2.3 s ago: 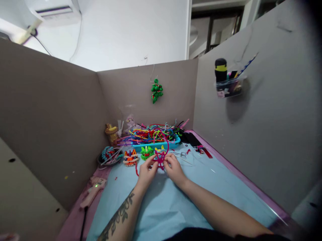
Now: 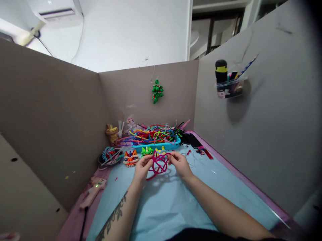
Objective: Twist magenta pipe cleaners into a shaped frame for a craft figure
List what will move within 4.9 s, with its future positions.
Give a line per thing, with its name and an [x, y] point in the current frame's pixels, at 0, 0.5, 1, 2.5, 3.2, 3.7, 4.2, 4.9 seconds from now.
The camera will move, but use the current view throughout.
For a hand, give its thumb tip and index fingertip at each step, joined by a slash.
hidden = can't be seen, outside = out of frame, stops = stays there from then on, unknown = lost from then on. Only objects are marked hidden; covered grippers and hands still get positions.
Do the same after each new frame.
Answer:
magenta pipe cleaner frame: [159, 164] [158, 163] [158, 163] [153, 159] [155, 158] [154, 158] [151, 160] [157, 161]
left hand: [153, 160]/[152, 157] [153, 160]/[151, 156] [153, 161]/[152, 157] [144, 157]/[141, 154] [150, 160]/[146, 158] [150, 160]/[147, 158] [145, 157]/[143, 156] [153, 162]/[151, 160]
right hand: [168, 156]/[168, 158] [162, 164]/[164, 165] [161, 165]/[161, 165] [162, 162]/[162, 161] [163, 163]/[160, 162] [158, 167]/[154, 160] [159, 172]/[152, 170] [162, 169]/[157, 166]

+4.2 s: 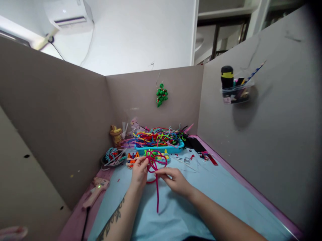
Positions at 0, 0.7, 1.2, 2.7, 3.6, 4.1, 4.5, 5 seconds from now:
magenta pipe cleaner frame: [154, 163] [160, 164] [160, 165] stops
left hand: [148, 160]/[146, 158] [156, 165]/[154, 162] [157, 165]/[154, 163] [161, 168]/[158, 166] [160, 167]/[156, 166] [163, 170]/[160, 169] [160, 166]/[158, 165] [161, 168]/[158, 166]
right hand: [162, 175]/[155, 174] [165, 173]/[160, 170] [164, 173]/[159, 171] [166, 169]/[164, 170] [165, 173]/[161, 170] [164, 168]/[163, 169] [164, 167]/[165, 168] [163, 168]/[165, 171]

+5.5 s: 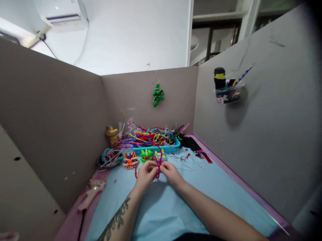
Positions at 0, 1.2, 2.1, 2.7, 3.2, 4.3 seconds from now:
left hand: [159, 168]/[156, 166] [161, 169]/[155, 163] [157, 168]/[151, 160] [159, 165]/[154, 157] [160, 167]/[155, 159] [155, 165]/[149, 159]
right hand: [160, 166]/[162, 170] [160, 164]/[160, 165] [161, 163]/[164, 168] [161, 162]/[162, 166] [161, 161]/[162, 164] [171, 159]/[166, 158]

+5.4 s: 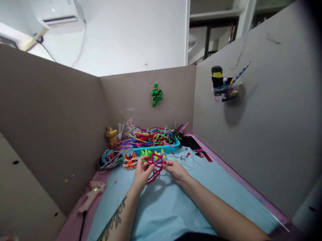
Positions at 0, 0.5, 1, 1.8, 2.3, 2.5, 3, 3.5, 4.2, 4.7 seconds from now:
left hand: [154, 164]/[149, 159] [154, 164]/[149, 158] [152, 163]/[146, 158] [152, 163]/[148, 158] [154, 165]/[150, 160] [153, 164]/[150, 159] [159, 168]/[154, 163] [159, 169]/[154, 164] [154, 164]/[150, 160] [156, 165]/[150, 163]
right hand: [162, 165]/[165, 169] [161, 165]/[161, 167] [158, 170]/[161, 170] [159, 170]/[155, 162] [158, 173]/[153, 168] [161, 170]/[158, 169] [162, 167]/[161, 167] [162, 167]/[161, 171] [161, 171]/[157, 168] [164, 168]/[160, 169]

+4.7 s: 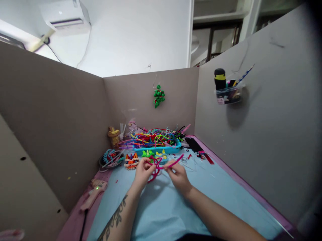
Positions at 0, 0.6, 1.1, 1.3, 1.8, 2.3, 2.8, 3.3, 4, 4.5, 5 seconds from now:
right hand: [165, 168]/[161, 169] [162, 168]/[162, 168] [163, 165]/[164, 169] [166, 161]/[165, 166] [163, 164]/[164, 167] [163, 163]/[164, 166] [172, 160]/[167, 155] [170, 162]/[166, 163] [167, 164]/[166, 163] [164, 169]/[166, 168] [163, 170]/[165, 168]

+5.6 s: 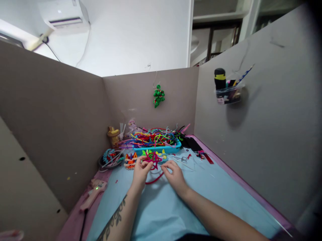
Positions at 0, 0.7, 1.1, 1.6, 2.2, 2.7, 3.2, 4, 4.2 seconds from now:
left hand: [153, 162]/[147, 158] [156, 164]/[150, 160] [150, 162]/[146, 158] [148, 161]/[144, 157] [146, 160]/[142, 157] [145, 159]/[141, 156] [158, 168]/[152, 163] [160, 170]/[154, 165] [160, 170]/[153, 166]
right hand: [162, 167]/[161, 168] [169, 162]/[169, 164] [163, 165]/[166, 166] [160, 170]/[164, 168] [161, 170]/[163, 171] [165, 167]/[164, 165] [163, 167]/[160, 167] stops

